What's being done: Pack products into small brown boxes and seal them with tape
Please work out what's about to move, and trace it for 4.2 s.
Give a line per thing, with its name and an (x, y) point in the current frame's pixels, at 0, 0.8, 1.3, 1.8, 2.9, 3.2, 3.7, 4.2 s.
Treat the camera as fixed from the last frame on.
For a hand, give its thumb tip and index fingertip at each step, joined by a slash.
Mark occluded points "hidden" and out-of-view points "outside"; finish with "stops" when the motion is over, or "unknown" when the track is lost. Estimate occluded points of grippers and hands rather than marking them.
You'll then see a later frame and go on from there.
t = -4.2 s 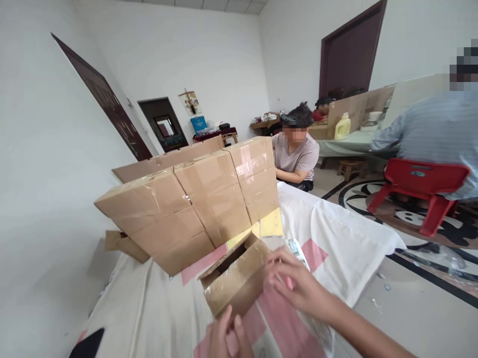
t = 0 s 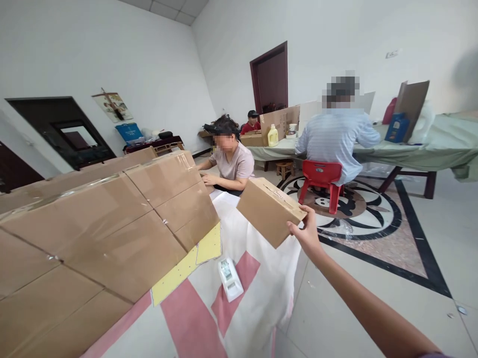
small brown cardboard box: (270, 210) (221, 195) (223, 200) stops
purple tissue pack: hidden hidden hidden (33, 283) (33, 283) (31, 287) (30, 289) (21, 292)
right hand: (287, 222)/(298, 208) (218, 206)/(220, 190) outside outside (3, 327)/(38, 296) (6, 326)/(31, 301) (4, 316)/(21, 303) outside/(21, 294)

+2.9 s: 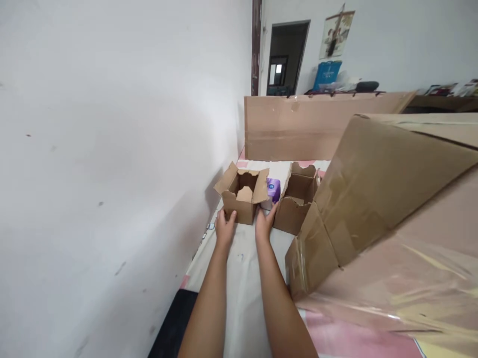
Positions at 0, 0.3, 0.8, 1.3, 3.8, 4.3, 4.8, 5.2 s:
right hand: (261, 209)/(274, 202) (261, 209)/(270, 201) (260, 200)/(265, 197) (255, 197)/(267, 191) unknown

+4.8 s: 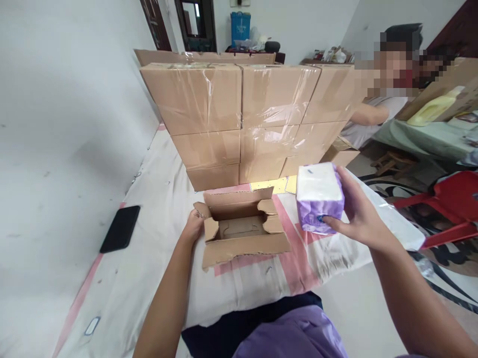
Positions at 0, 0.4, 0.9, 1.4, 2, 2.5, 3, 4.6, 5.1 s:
brown cardboard box with torn flaps: (240, 229) (253, 238) (254, 231) (258, 232) (255, 246) (255, 246) (251, 245) (281, 232) (267, 219)
purple tissue pack: (320, 198) (243, 214) (248, 209) (246, 221) (236, 230) (237, 235) (247, 240) hidden hidden
right hand: (319, 215)/(335, 168) (253, 229)/(226, 199) (262, 224)/(231, 206) (257, 231)/(229, 220) (244, 246)/(222, 227) (235, 249)/(239, 241) (275, 213)/(272, 218) (310, 236)/(312, 217) (319, 218)/(303, 203)

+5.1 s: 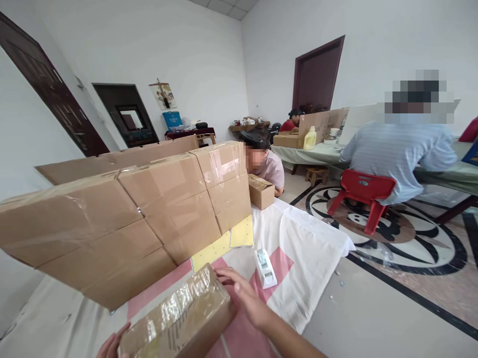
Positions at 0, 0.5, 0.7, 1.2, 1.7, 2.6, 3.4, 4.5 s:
brown cardboard box with torn flaps: (179, 320) (172, 330) stops
right hand: (234, 284)/(220, 270) (261, 232)/(256, 231) (258, 235)/(253, 237) (256, 235)/(251, 239) (256, 235)/(251, 241) stops

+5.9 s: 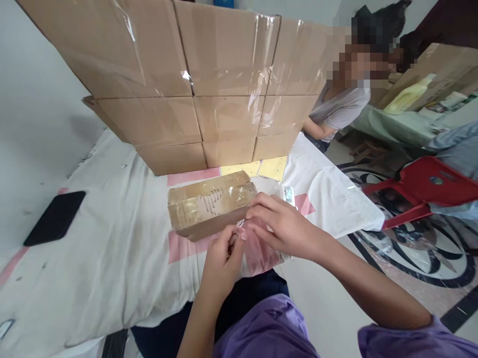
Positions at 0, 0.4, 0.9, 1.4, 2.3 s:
strip of clear tape: (241, 226) (226, 218) (214, 196) (210, 195) (214, 192)
left hand: (244, 235)/(247, 239) (218, 228)/(214, 219) (213, 212)/(209, 198) (214, 212)/(210, 199) (223, 214)/(224, 201)
right hand: (252, 225)/(247, 225) (240, 216)/(237, 220) (221, 190)/(224, 192) (216, 195)/(222, 195) (219, 193)/(223, 191)

